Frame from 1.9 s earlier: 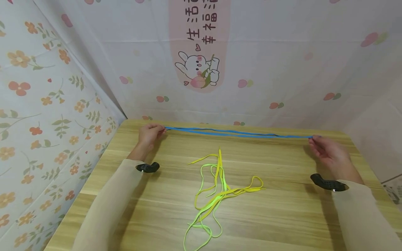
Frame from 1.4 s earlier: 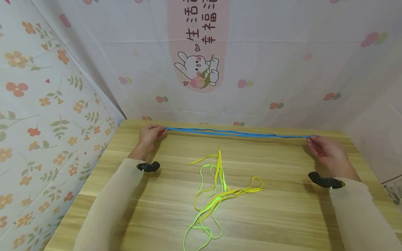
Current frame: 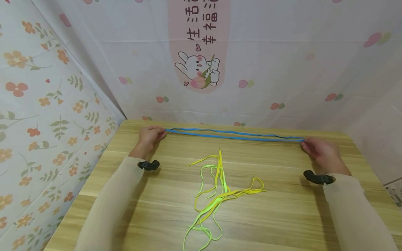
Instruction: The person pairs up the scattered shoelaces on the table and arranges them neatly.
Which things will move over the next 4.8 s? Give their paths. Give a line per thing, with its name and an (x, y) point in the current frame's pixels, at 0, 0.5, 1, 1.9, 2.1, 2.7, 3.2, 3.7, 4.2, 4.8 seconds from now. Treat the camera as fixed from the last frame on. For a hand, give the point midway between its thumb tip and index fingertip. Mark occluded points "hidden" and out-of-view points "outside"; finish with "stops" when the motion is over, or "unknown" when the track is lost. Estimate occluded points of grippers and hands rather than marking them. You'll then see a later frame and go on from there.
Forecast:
left hand: (165, 129) (164, 130) (165, 132) (163, 133) (162, 133) (164, 136) (177, 142) (193, 154) (197, 158) (195, 160)
right hand: (307, 140) (307, 140) (307, 141) (310, 143) (312, 144) (314, 146) (306, 147) (278, 158) (269, 174) (270, 182)

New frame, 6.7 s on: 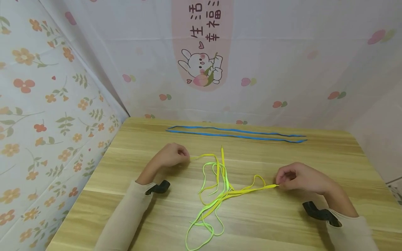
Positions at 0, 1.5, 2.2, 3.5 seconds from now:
yellow shoelace: (209, 205) (235, 193) (243, 162) (242, 162)
left hand: (189, 160) (170, 151) (163, 146) (163, 146)
right hand: (282, 186) (325, 163) (333, 161) (332, 162)

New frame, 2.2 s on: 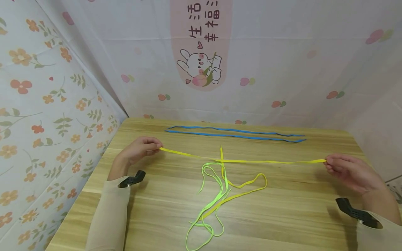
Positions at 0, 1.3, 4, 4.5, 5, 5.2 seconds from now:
yellow shoelace: (242, 162) (241, 162) (240, 142) (241, 139) stops
left hand: (162, 147) (162, 147) (155, 134) (161, 132) stops
right hand: (332, 161) (331, 162) (334, 148) (329, 146) unknown

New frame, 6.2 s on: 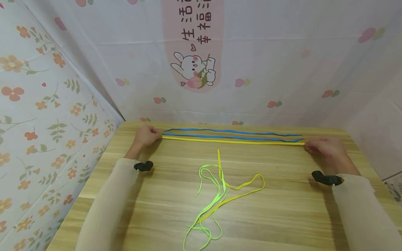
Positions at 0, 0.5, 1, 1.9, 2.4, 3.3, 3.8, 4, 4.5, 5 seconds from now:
left hand: (161, 137) (161, 138) (161, 138) (160, 137) (158, 139) (171, 146) (194, 156) (202, 156) (216, 155) (217, 155)
right hand: (309, 142) (306, 144) (305, 146) (308, 147) (310, 148) (296, 156) (260, 171) (243, 183) (217, 211) (210, 222)

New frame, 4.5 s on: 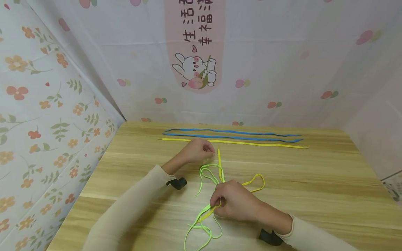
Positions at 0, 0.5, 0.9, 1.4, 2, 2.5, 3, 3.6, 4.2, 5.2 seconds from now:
yellow shoelace: (258, 174) (258, 174) (257, 174) (257, 174) (257, 175) (257, 174) (237, 198) (252, 174) (245, 168) (242, 169)
left hand: (216, 155) (217, 155) (218, 154) (217, 154) (216, 155) (216, 154) (212, 150) (199, 152) (187, 156) (172, 149)
right hand: (217, 210) (210, 221) (209, 221) (211, 222) (218, 220) (220, 214) (234, 194) (263, 177) (287, 167) (317, 160)

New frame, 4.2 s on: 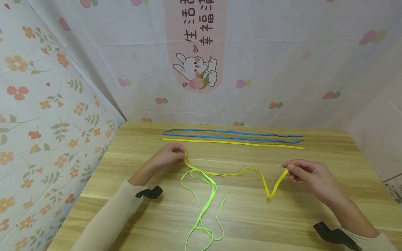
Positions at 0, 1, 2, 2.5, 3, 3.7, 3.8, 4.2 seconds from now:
yellow shoelace: (246, 169) (243, 170) (243, 161) (242, 151) (242, 148) (240, 148) stops
left hand: (188, 157) (173, 149) (166, 144) (164, 143) (160, 140) (164, 140) stops
right hand: (289, 168) (319, 162) unknown

